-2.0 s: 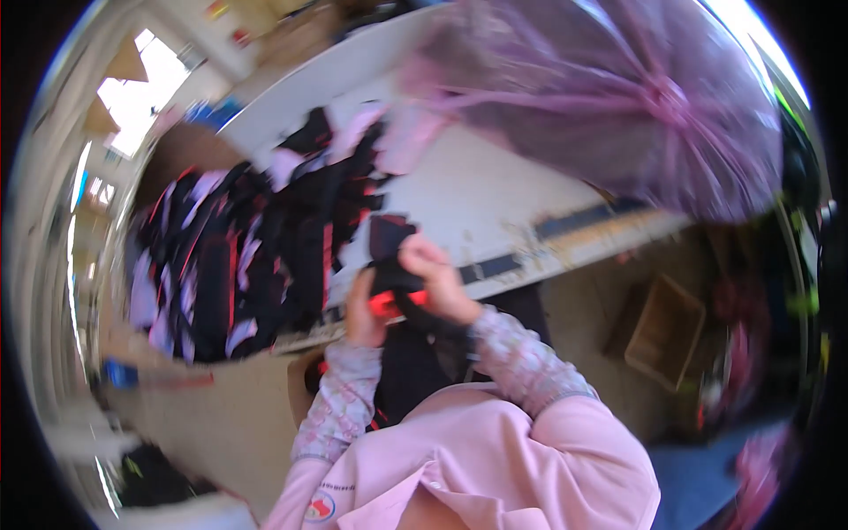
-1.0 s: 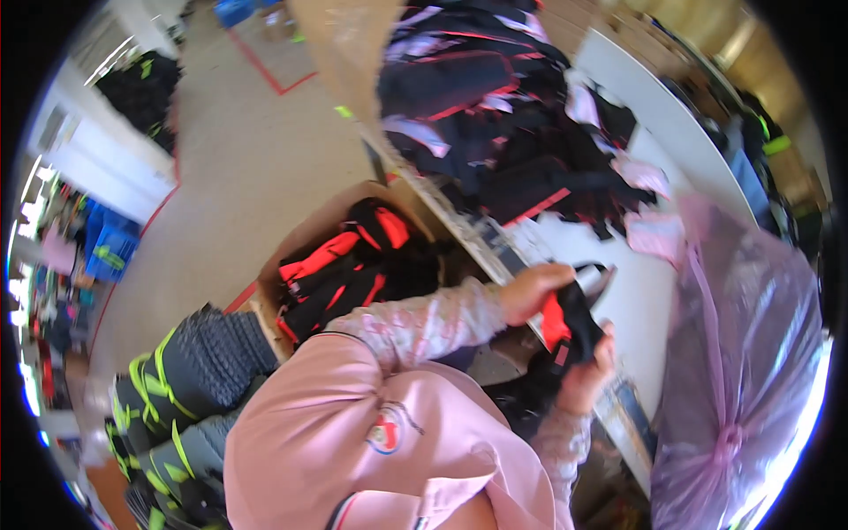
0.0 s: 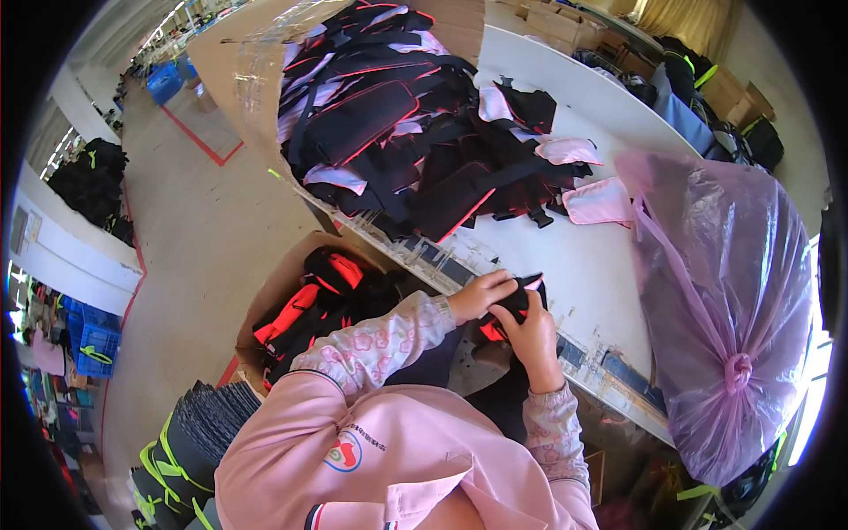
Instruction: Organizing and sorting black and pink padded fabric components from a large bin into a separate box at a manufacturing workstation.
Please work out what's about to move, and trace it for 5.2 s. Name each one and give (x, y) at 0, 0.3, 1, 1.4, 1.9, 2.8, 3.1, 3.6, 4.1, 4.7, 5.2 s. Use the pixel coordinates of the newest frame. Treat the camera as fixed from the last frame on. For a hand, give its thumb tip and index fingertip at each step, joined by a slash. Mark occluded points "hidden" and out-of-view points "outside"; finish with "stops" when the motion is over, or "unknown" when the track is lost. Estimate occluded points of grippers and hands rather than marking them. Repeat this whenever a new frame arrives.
black and neon-red padded strap: (511, 307) (442, 270) (306, 351) (319, 322) hidden hidden hidden hidden hidden hidden hidden
black and pink padded strap: (599, 201) (599, 201) (599, 201) (599, 201) (599, 214) (549, 309) (562, 319) (561, 318) (559, 295) stops
left hand: (516, 285)/(516, 292) (432, 233)/(423, 242) (238, 317)/(234, 326) (340, 359)/(324, 338) (365, 345)/(357, 345) (509, 317)/(524, 297) (525, 350)/(537, 330) (537, 351)/(544, 336) (525, 320)/(531, 299) (538, 286)/(552, 297) (536, 291)/(540, 302)
right hand: (496, 309)/(526, 294) (447, 299)/(464, 302) (384, 353)/(385, 343) (562, 207)/(572, 189) (566, 243)/(570, 223) (566, 282)/(582, 263) (531, 373)/(552, 343) (556, 352)/(562, 354) (561, 324)/(564, 321) (571, 312)/(575, 308) (595, 307)/(581, 302)

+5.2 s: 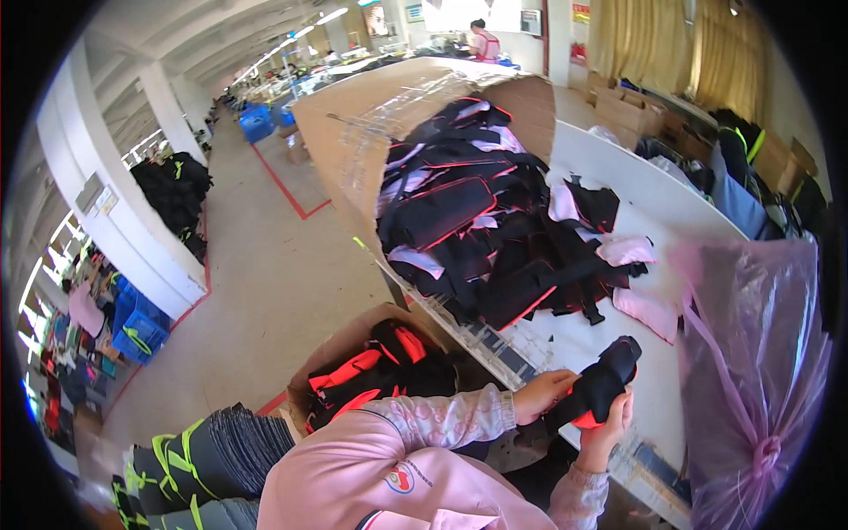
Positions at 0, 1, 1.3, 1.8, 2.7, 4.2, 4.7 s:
black and pink padded strap: (596, 387) (592, 389) (560, 366) (554, 369) (343, 405) hidden hidden
black and pink padded strap: (517, 294) (517, 294) (517, 294) (517, 294) (517, 294) (563, 364) (574, 368)
left hand: (579, 378)/(582, 388) (569, 352)/(582, 357) (552, 334)/(553, 343) (545, 367)/(542, 363) (291, 356)/(290, 354) (550, 400)/(559, 389) (545, 378)/(555, 368)
right hand: (629, 393)/(617, 388) (636, 392)/(620, 377) (578, 382)/(565, 374) (534, 387)/(564, 378) (398, 446)/(408, 442) (568, 396)/(575, 393) (577, 388)/(579, 386)

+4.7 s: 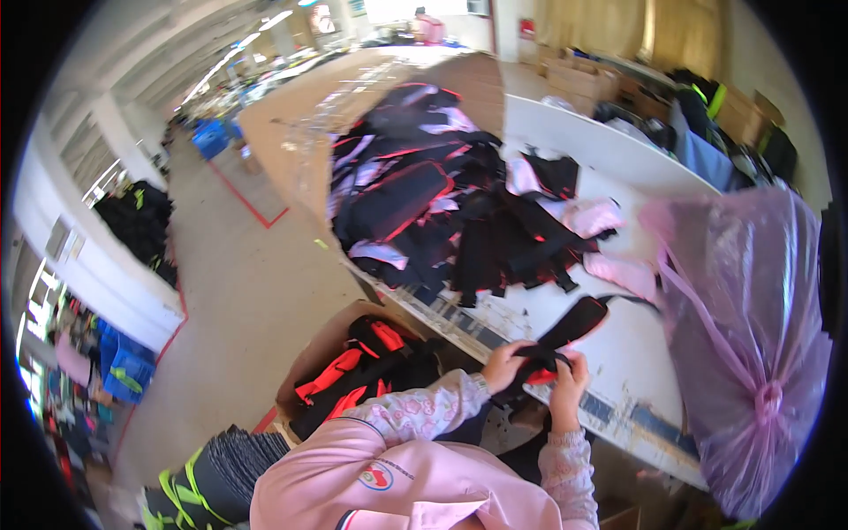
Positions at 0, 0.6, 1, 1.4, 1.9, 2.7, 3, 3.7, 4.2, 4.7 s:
black and pink padded strap: (556, 344) (559, 349) (585, 344) (563, 335) (556, 351) (546, 341) (530, 370) (469, 316) (369, 372) (361, 385)
left hand: (529, 358)/(537, 346) (545, 336)/(557, 343) (545, 345)/(554, 350) (531, 335)/(548, 338) (523, 344)/(535, 355) (535, 345)/(543, 337) (539, 352)/(540, 357) (472, 263)/(460, 272) (325, 324)/(320, 333) (386, 433)/(366, 407)
right hand: (562, 363)/(564, 361) (577, 352)/(578, 350) (605, 356)/(606, 353) (584, 358)/(584, 358) (597, 351)/(588, 354) (546, 362)/(568, 348) (533, 369)/(555, 352) (482, 383)/(488, 401) (437, 439)/(453, 436) (507, 288)/(490, 266)

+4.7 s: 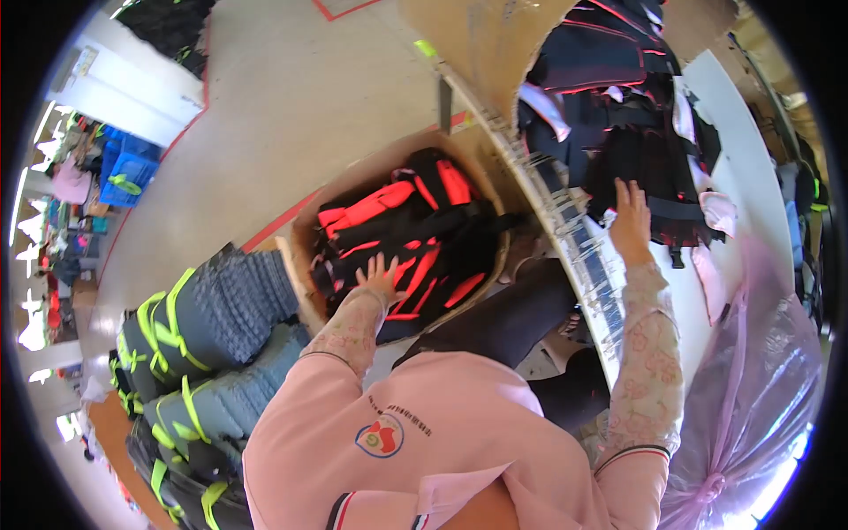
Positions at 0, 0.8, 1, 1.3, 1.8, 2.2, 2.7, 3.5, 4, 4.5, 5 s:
black and pink padded strap: (612, 172) (614, 262) (624, 281) (638, 296) (654, 316) (645, 333) (663, 334) (655, 326) (652, 322) (631, 323) (620, 321)
left hand: (408, 298)/(395, 259) (572, 293)/(578, 274) (600, 343)/(619, 318) (610, 320)/(623, 315) (610, 307)/(621, 308) (637, 319)/(632, 336) (628, 311)/(624, 320) (665, 287)/(672, 303) (648, 270)/(656, 294) (625, 316)/(633, 303) (609, 295)/(612, 300)
right hand: (623, 216)/(621, 182) (610, 315)/(617, 314) (623, 328)/(623, 329) (624, 333)/(630, 333) (646, 335)/(644, 332) (661, 333)/(656, 326) (679, 352)/(672, 343) (666, 327)/(656, 321) (668, 334)/(655, 324) (621, 328)/(633, 327) (597, 320)/(616, 323)

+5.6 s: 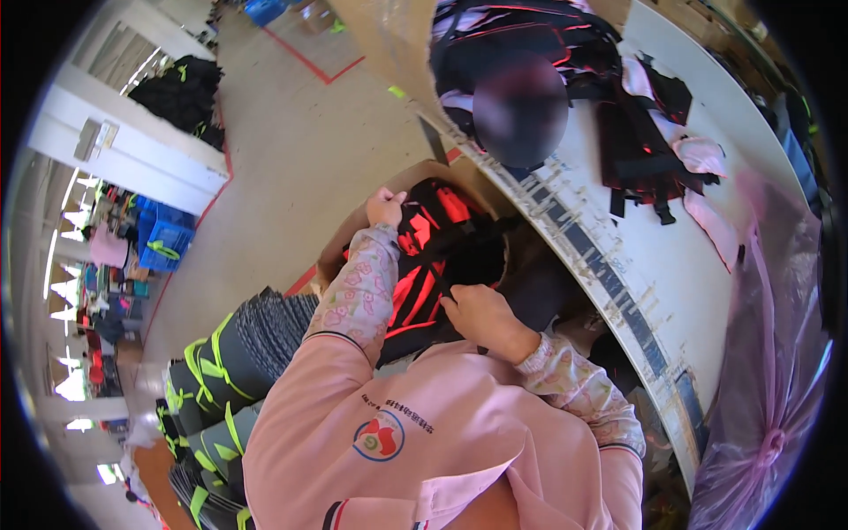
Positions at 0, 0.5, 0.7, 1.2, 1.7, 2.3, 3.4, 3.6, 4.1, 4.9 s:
black and pink padded strap: (421, 252) (386, 252) hidden hidden hidden hidden hidden hidden hidden hidden
black and pink padded strap: (712, 228) (712, 228) (712, 228) (704, 230) (654, 279) (650, 280) (650, 285) (642, 297) (660, 297) (639, 270)
left hand: (401, 194)/(391, 203) (314, 247)/(307, 242) (349, 256)/(331, 256) (495, 211)/(495, 211) (627, 324)/(638, 306) (615, 318)/(627, 305) (627, 292)/(642, 291) (636, 288)/(646, 300) (639, 275)/(636, 284) (633, 217)/(647, 242)
right hand: (447, 302)/(459, 306) (510, 258)/(516, 237) (685, 233)/(692, 213) (700, 254)/(701, 244) (664, 308)/(675, 297) (637, 322)/(638, 327) (660, 317)/(666, 314) (657, 315)/(662, 312) (683, 313)/(679, 315) (668, 299)/(657, 296)

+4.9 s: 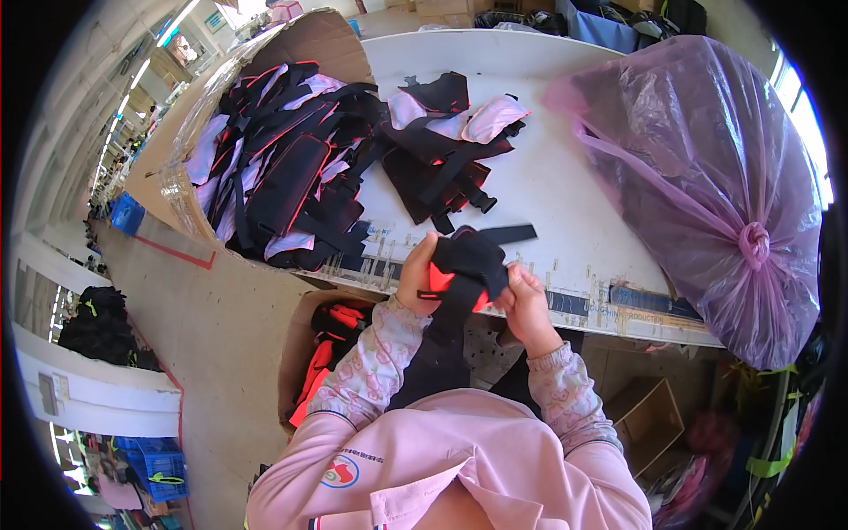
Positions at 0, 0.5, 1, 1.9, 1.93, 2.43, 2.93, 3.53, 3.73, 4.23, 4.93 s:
black and pink padded strap: (466, 269) (495, 276) (491, 273) (457, 268) (454, 274) (401, 288) (301, 387) hidden hidden hidden hidden
black and pink padded strap: (427, 146) (427, 146) (427, 146) (427, 146) (427, 146) (427, 146) (427, 146) (427, 146) (437, 151) (486, 186) (502, 198)
pink padded fabric piece: (494, 119) (494, 119) (494, 119) (494, 119) (494, 119) (494, 119) (494, 119) (494, 119) (494, 119) (547, 175) (587, 202)
left hand: (432, 237)/(458, 244) (463, 282)/(473, 270) (464, 275)/(463, 251) (454, 278)/(451, 262) (453, 280)/(448, 268) (396, 276)/(393, 289) (249, 347)/(250, 354) (368, 348)/(365, 341) (409, 312)/(412, 297) (484, 250)/(474, 217) (502, 229)/(496, 201)
right hand: (516, 265)/(504, 271) (530, 252)/(513, 255) (525, 251)/(513, 249) (452, 296)/(478, 268) (447, 304)/(474, 271) (412, 313)/(422, 305) (356, 410)/(385, 415) (441, 204)/(441, 175) (435, 189)/(440, 155) (491, 252)/(499, 222) (503, 235)/(506, 223)

